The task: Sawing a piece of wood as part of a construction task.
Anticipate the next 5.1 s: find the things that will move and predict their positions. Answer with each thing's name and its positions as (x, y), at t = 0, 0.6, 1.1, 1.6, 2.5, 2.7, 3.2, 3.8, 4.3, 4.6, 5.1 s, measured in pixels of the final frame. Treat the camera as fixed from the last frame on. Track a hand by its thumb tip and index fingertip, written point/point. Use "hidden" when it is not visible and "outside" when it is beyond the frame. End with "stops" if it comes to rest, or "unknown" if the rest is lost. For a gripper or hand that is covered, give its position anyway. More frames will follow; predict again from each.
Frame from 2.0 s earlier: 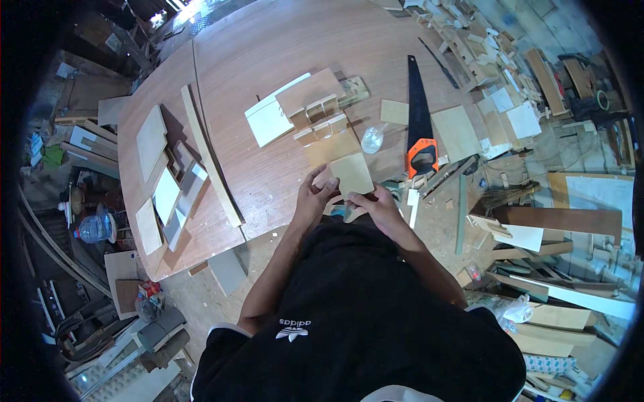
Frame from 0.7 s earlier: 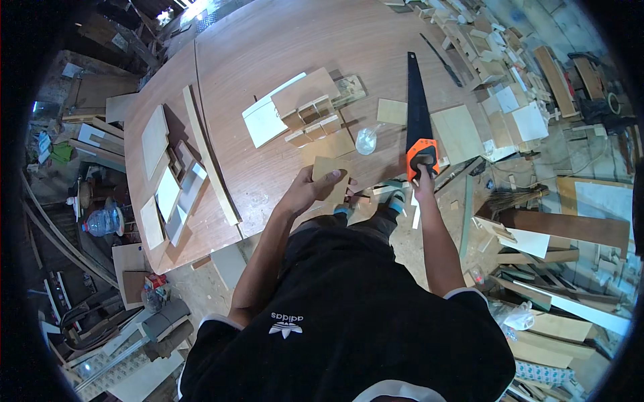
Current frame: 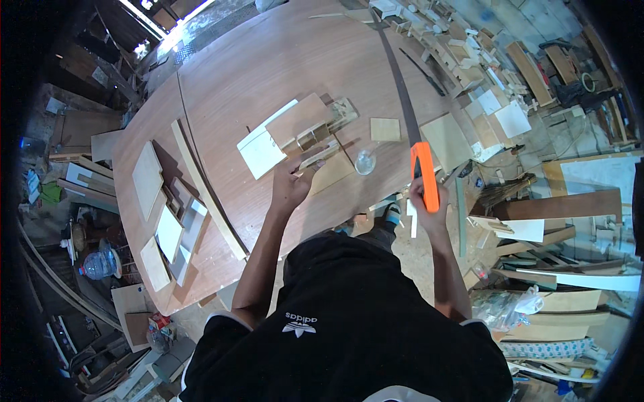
hand saw with orange handle: (415, 136) (302, 163) (311, 165) (494, 177) (455, 231) (454, 205) (454, 174) (452, 170) (455, 177) stops
small square plywood piece: (305, 166) hidden hidden (353, 178) (409, 168) (416, 167) stops
left hand: (320, 163)/(323, 152) (303, 168)/(303, 161) (316, 177)/(316, 170) (358, 171)/(351, 160) (411, 172)/(417, 173) (420, 171)/(425, 169) (417, 176)/(424, 171) stops
right hand: (413, 187)/(416, 190) (360, 257)/(367, 247) (372, 249)/(379, 244) (473, 226)/(475, 236) (434, 240)/(434, 245) (445, 200)/(443, 204) (448, 165)/(448, 168) (448, 159)/(449, 162) (450, 164)/(451, 167) stops

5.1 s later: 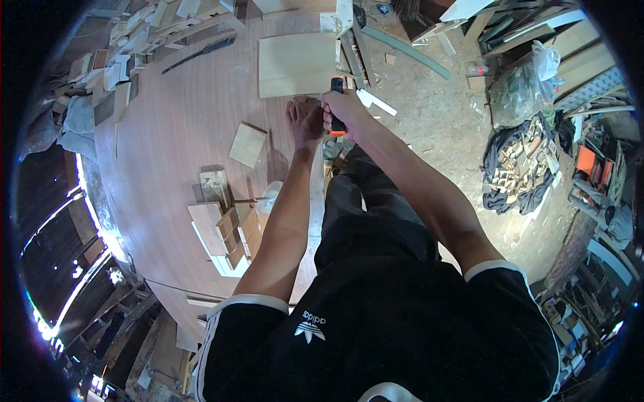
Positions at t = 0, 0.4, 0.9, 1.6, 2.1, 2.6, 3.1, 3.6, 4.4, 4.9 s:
hand saw with orange handle: (337, 105) (338, 101) (340, 102) (339, 103) (338, 103) (336, 104) (352, 113) (507, 252) (476, 332) (320, 110)
small square plywood piece: (312, 109) (310, 108) (312, 107) (311, 108) (312, 106) (312, 107) (313, 107) (318, 109) (327, 161) (322, 147)
left hand: (322, 117)/(320, 105) (323, 115)/(322, 104) (325, 118)/(323, 103) (324, 118)/(322, 104) (324, 117)/(322, 106) (324, 114)/(321, 105) (325, 108)/(321, 103) (326, 124)/(316, 98) (344, 168)/(334, 159) (321, 153)/(320, 146)
right hand: (321, 99)/(326, 103) (324, 96)/(328, 99) (324, 97)/(329, 100) (322, 96)/(327, 99) (323, 99)/(328, 102) (323, 101)/(327, 103) (364, 102)/(368, 106) (448, 213)/(448, 195) (452, 225)/(463, 211) (353, 82)/(342, 85)

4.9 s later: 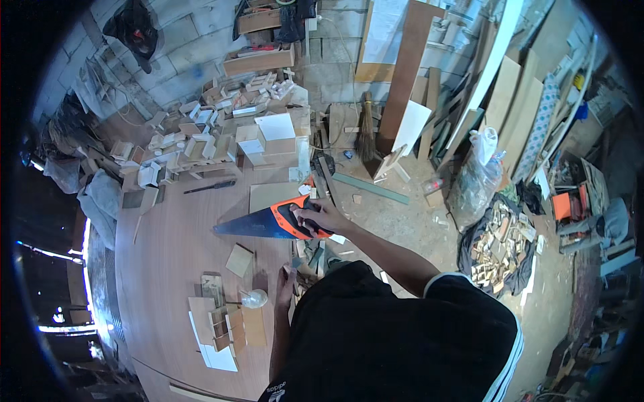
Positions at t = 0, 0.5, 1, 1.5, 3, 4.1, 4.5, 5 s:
small square plywood piece: (293, 266) (303, 254) (313, 241) (324, 228) (234, 387) (237, 349) stops
left hand: (292, 270)/(292, 267) (272, 250)/(280, 245) (286, 215)/(292, 212) (306, 222)/(313, 222) (228, 385)/(217, 381) (235, 355)/(236, 352) stops
right hand: (298, 213)/(294, 216) (295, 208)/(303, 212) (290, 240)/(288, 240) (320, 240)/(316, 238) (229, 371)/(220, 367) (255, 345)/(257, 342) (235, 339)/(236, 337) (233, 341)/(235, 335)

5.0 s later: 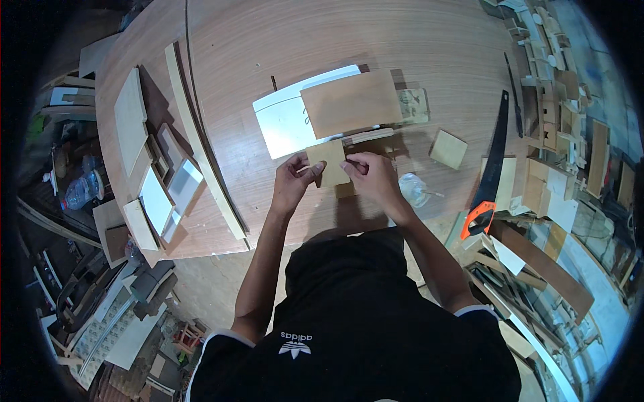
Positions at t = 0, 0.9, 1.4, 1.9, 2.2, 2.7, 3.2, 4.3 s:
small square plywood piece: (328, 163) (332, 163) (327, 158) (326, 159) (327, 161) (331, 166) (266, 198) (295, 193)
left hand: (323, 164)/(321, 159) (320, 162)/(321, 164) (314, 156)/(316, 159) (312, 158)/(314, 158) (313, 160)/(316, 160) (319, 167)/(318, 169) (260, 180)/(274, 181) (312, 170)/(312, 152)
right hand: (345, 165)/(349, 159) (356, 158)/(356, 156) (353, 159)/(352, 157) (351, 161)/(349, 159) (352, 165)/(351, 163) (359, 169)/(358, 166) (357, 150)/(350, 136) (399, 150)/(391, 131)

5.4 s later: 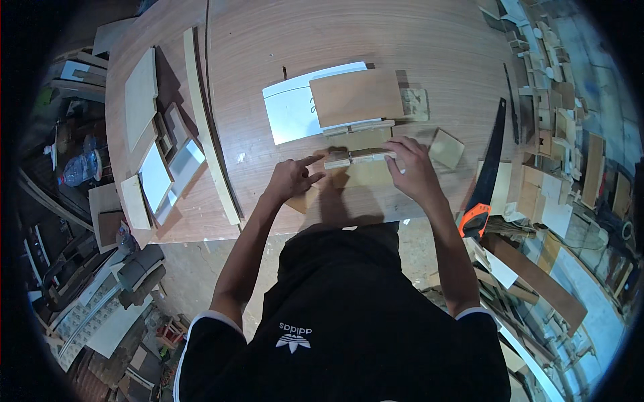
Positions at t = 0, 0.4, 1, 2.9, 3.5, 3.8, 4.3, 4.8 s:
small square plywood piece: (299, 199) (310, 195) (298, 179) (296, 163) (296, 164) (296, 163) (291, 169) (294, 139)
left hand: (322, 174)/(321, 158) (327, 170)/(325, 154) (317, 143)/(314, 131) (324, 140)/(328, 125) (324, 142)/(325, 125) (322, 139)/(324, 126) (312, 143)/(316, 128) (317, 109)/(298, 87)
right hand: (389, 159)/(386, 146) (372, 165)/(368, 153) (392, 127)/(388, 113) (389, 127)/(377, 117) (393, 126)/(380, 113) (393, 127)/(380, 116) (394, 90)/(389, 81) (392, 92)/(395, 83)

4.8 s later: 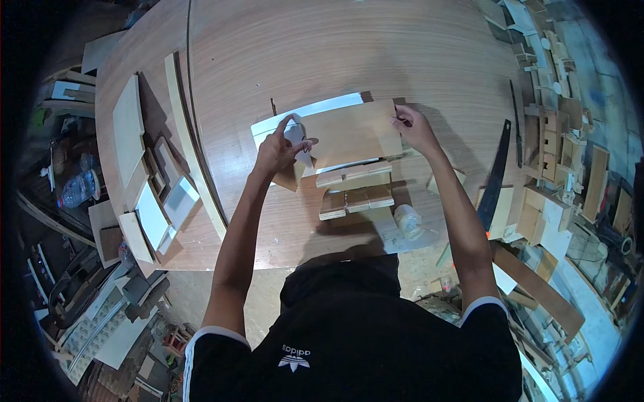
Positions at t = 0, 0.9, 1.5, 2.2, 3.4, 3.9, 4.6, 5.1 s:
small square plywood piece: (288, 176) (286, 180) (268, 191) (281, 232) (323, 190) (317, 182) (322, 185) (324, 186)
left hand: (310, 144)/(290, 117) (312, 150)/(296, 120) (280, 156)/(276, 139) (294, 200)/(293, 194) (316, 197)/(319, 190) (308, 187)/(311, 182) (313, 188)/(313, 193) (314, 188)/(314, 196)
right hand: (390, 119)/(393, 107) (388, 124)/(391, 111) (412, 118)/(408, 114) (420, 179)/(416, 170) (347, 198)/(346, 190) (356, 195)/(351, 190) (344, 199)/(345, 193) (348, 199)/(347, 195)

